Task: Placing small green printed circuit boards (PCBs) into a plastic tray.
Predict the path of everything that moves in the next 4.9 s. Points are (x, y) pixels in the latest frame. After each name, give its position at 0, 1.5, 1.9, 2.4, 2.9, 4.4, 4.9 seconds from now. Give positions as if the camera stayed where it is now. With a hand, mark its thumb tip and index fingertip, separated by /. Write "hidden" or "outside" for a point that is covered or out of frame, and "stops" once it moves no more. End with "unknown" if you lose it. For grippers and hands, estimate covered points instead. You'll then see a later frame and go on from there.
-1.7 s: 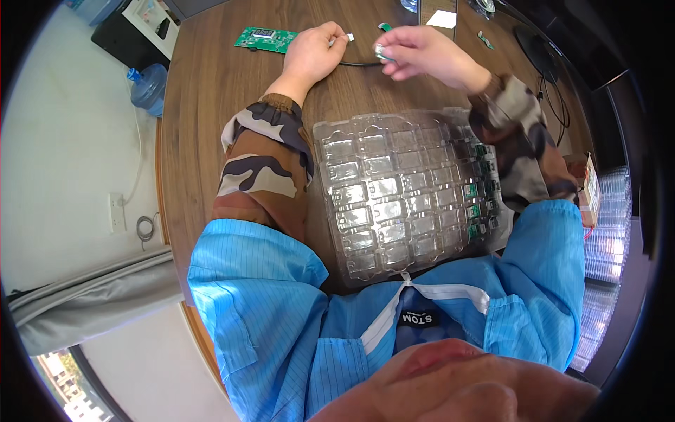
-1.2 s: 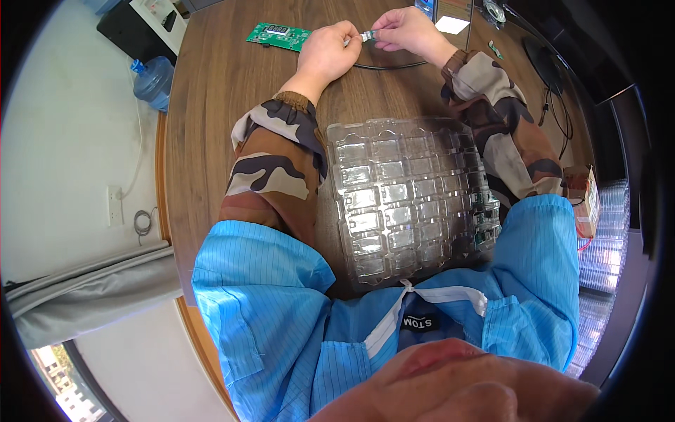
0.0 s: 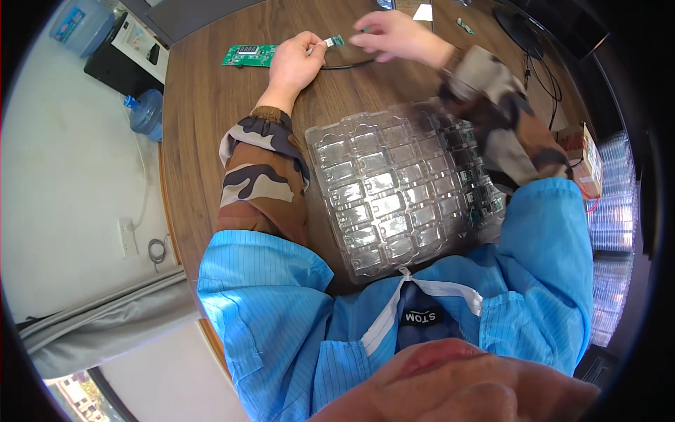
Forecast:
small green PCB: (337, 41) (323, 46) (323, 47) (325, 48) (325, 46) (321, 55) (321, 55)
white test connector with wires: (329, 42) (315, 49) (315, 49) (317, 49) (317, 47) (314, 56) (313, 56)
left hand: (319, 46)/(319, 53) (307, 52)/(306, 59) (307, 53)/(306, 59) (309, 53)/(306, 58) (309, 51)/(307, 57) (304, 60)/(302, 65) (303, 61)/(302, 66)
right hand: (361, 44)/(360, 38) (567, 213)/(568, 206) (566, 214)/(569, 205) (567, 212)/(568, 207) (567, 213)/(568, 207) outside (404, 29)/(403, 20)

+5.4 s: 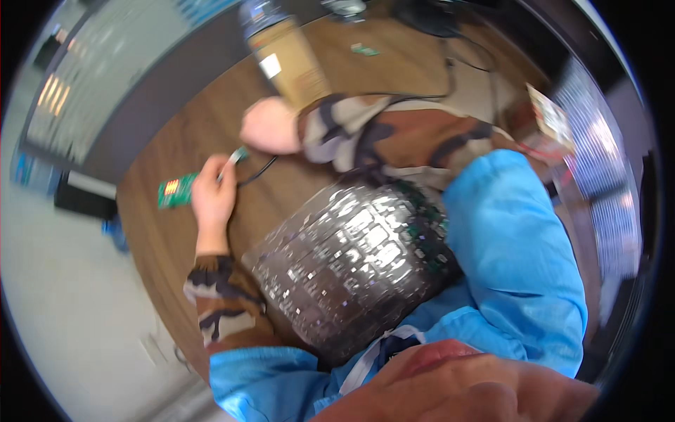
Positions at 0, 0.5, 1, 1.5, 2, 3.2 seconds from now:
small green PCB: (242, 153) (228, 154) (220, 155) (210, 162) (210, 165) (243, 144)
small green PCB: (315, 122) (387, 135) (557, 170) hidden hidden hidden
white test connector with wires: (234, 157) (223, 159) (215, 160) (205, 167) (205, 172) (236, 148)
left hand: (228, 168)/(228, 167) (217, 164)/(219, 168) (209, 165)/(208, 168) (201, 172)/(199, 172) (205, 176)/(204, 174) (230, 154)/(226, 156)
right hand: (261, 137)/(268, 133) (404, 141)/(400, 138) (563, 177)/(563, 167) (599, 117)/(600, 116) (606, 120)/(606, 120) (615, 117)/(611, 101)

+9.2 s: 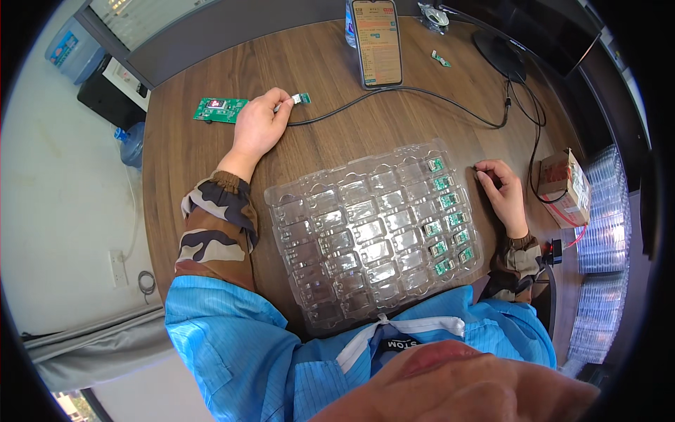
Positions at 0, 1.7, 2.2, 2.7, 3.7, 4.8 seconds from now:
small green PCB: (305, 98) (304, 97) (304, 96) (305, 97) hidden (406, 126)
right hand: (485, 176)/(481, 168) (555, 241)/(560, 235) (558, 242)/(558, 237) (554, 242)/(555, 237) (310, 85)/(313, 84) (439, 213)/(438, 209)

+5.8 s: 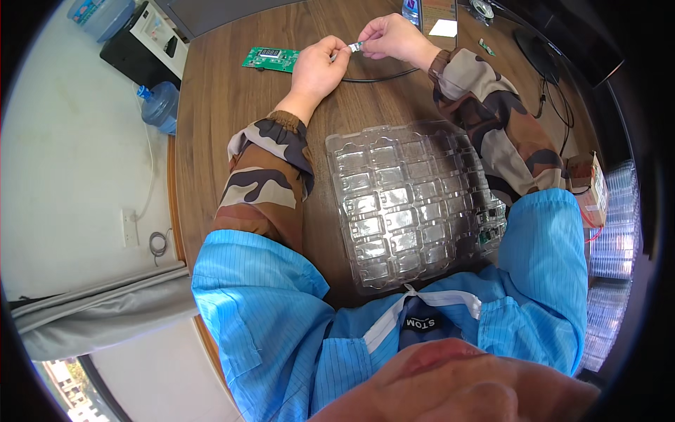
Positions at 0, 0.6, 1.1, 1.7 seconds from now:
small green PCB: (360, 45) (355, 47) (351, 49) (348, 54)
right hand: (364, 47)/(362, 47) (361, 51)/(360, 44) (573, 227)/(577, 218) (567, 244)/(569, 237)

